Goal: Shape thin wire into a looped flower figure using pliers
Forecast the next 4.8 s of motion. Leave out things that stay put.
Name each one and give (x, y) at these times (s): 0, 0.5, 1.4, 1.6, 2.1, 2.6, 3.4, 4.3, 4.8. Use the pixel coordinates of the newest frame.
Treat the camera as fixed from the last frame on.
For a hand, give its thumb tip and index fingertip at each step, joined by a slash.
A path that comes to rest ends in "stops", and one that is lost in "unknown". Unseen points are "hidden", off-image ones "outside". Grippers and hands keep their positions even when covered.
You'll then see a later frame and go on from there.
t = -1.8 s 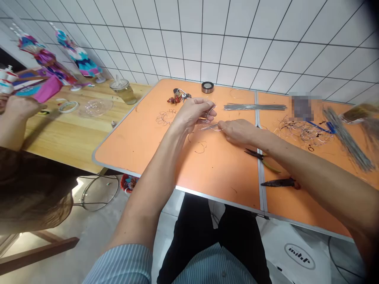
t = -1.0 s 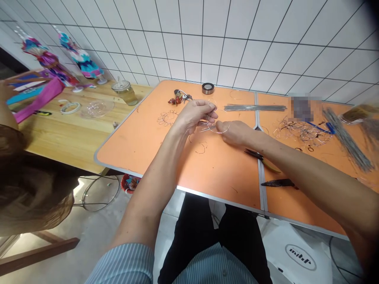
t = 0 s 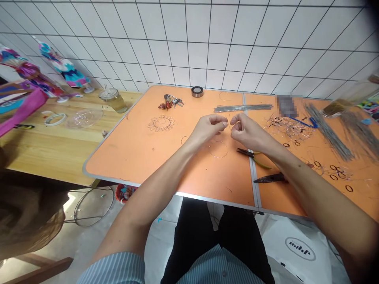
yellow-handled pliers: (252, 155) (256, 156) (246, 129) (247, 129) (249, 130) (252, 134) stops
left hand: (227, 123)/(228, 122) (223, 121)/(221, 122) (227, 119)/(228, 122) (231, 119)/(229, 122) (238, 118)/(232, 122) (244, 120)/(238, 126) (245, 124)/(237, 131) stops
right hand: (233, 136)/(231, 125) (255, 151)/(253, 147) (239, 132)/(241, 138) (240, 133)/(243, 143) (242, 132)/(244, 145) (249, 134)/(244, 149) (250, 136)/(249, 151) (249, 134)/(245, 149) (249, 134)/(246, 149)

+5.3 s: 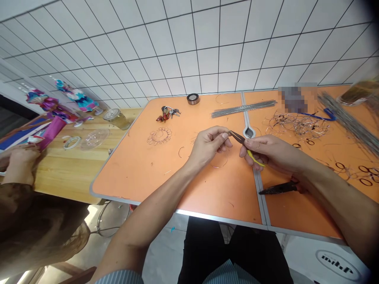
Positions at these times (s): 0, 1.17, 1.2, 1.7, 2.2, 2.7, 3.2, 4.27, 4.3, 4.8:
left hand: (235, 132)/(230, 135) (227, 135)/(229, 139) (227, 135)/(229, 139) (226, 136)/(228, 142) (227, 134)/(228, 140) (223, 132)/(224, 134) (224, 133)/(227, 135) (230, 131)/(225, 134) (230, 131)/(225, 133) (226, 134)/(228, 136)
right hand: (242, 140)/(242, 157) (238, 143)/(246, 158) (238, 143)/(247, 157) (239, 145)/(251, 154) (240, 145)/(249, 154) (240, 144)/(251, 154) (240, 144)/(251, 154) (241, 143)/(250, 154) (241, 143)/(249, 154) (240, 144)/(253, 155)

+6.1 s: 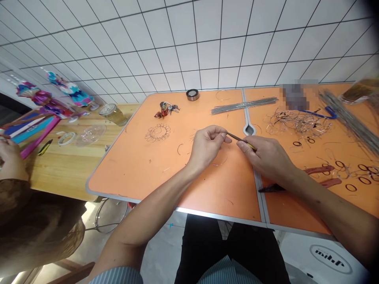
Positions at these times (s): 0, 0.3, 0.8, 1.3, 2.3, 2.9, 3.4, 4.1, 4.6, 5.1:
yellow-handled pliers: (242, 141) (241, 141) (241, 141) (246, 143) (247, 150) stops
thin looped silver wire: (219, 149) (219, 149) (220, 149) (219, 150) (215, 152) (220, 152) (225, 147) (226, 149) (234, 158) (234, 156)
left hand: (226, 133)/(228, 135) (225, 134)/(227, 136) (226, 134)/(227, 136) (228, 126)/(225, 128) (208, 136)/(209, 137) (216, 138)/(215, 141) (221, 127)/(220, 129) (229, 135)/(226, 137) (235, 148)/(233, 152) (233, 143)/(232, 145)
right hand: (240, 143)/(250, 153) (239, 145)/(251, 153) (240, 144)/(249, 152) (246, 144)/(249, 146) (238, 137)/(243, 138) (229, 151)/(231, 153) (230, 147)/(235, 150) (234, 145)/(239, 148) (230, 146)/(237, 150) (236, 142)/(242, 145)

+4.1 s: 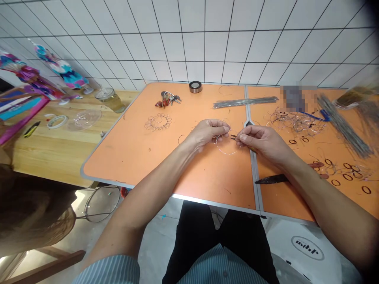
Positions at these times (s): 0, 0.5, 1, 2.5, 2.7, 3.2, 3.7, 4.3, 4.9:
thin looped silver wire: (228, 141) (235, 151) (236, 148) (236, 148) (235, 148) (237, 150) (237, 148) stops
left hand: (231, 128)/(228, 130) (237, 142)/(235, 145) (235, 136)/(234, 138) (237, 136)/(234, 138) (236, 137)/(234, 139) (242, 145)/(238, 146) (237, 135)/(235, 140) (237, 136)/(235, 138) (238, 138)/(237, 142)
right hand: (237, 137)/(240, 142) (233, 138)/(239, 143) (239, 134)/(244, 138) (239, 134)/(245, 137) (239, 134)/(244, 137) (238, 137)/(242, 141) (244, 129)/(250, 134) (252, 121)/(256, 125) (249, 123)/(256, 126)

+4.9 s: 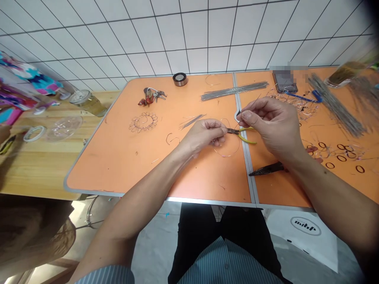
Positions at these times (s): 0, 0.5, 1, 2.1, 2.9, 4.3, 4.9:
thin looped silver wire: (226, 140) (227, 143) (228, 145) (225, 135) (224, 138) (222, 134) (210, 133)
left hand: (228, 130)/(226, 134) (228, 132)/(227, 133) (229, 135)/(230, 136) (234, 124)/(225, 133) (228, 121)/(223, 130) (228, 115)/(221, 124) (215, 105)/(208, 117)
right hand: (235, 112)/(244, 115) (230, 118)/(236, 122) (227, 119)/(236, 122) (226, 127)/(229, 129) (222, 129)/(230, 135) (222, 129)/(227, 131) (236, 136)/(242, 132)

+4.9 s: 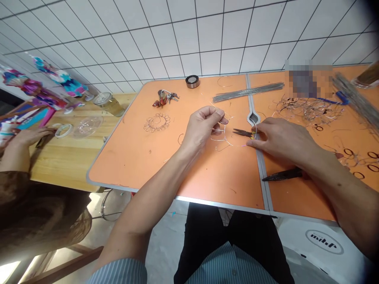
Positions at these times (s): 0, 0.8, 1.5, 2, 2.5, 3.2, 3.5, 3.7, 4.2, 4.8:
yellow-handled pliers: (250, 135) (248, 128) (244, 126) stops
left hand: (229, 107)/(221, 119) (220, 105)/(217, 114) (224, 109)/(221, 117) stops
right hand: (248, 140)/(255, 135) (244, 135)/(243, 134) (240, 128)/(241, 137) (240, 127)/(240, 136) stops

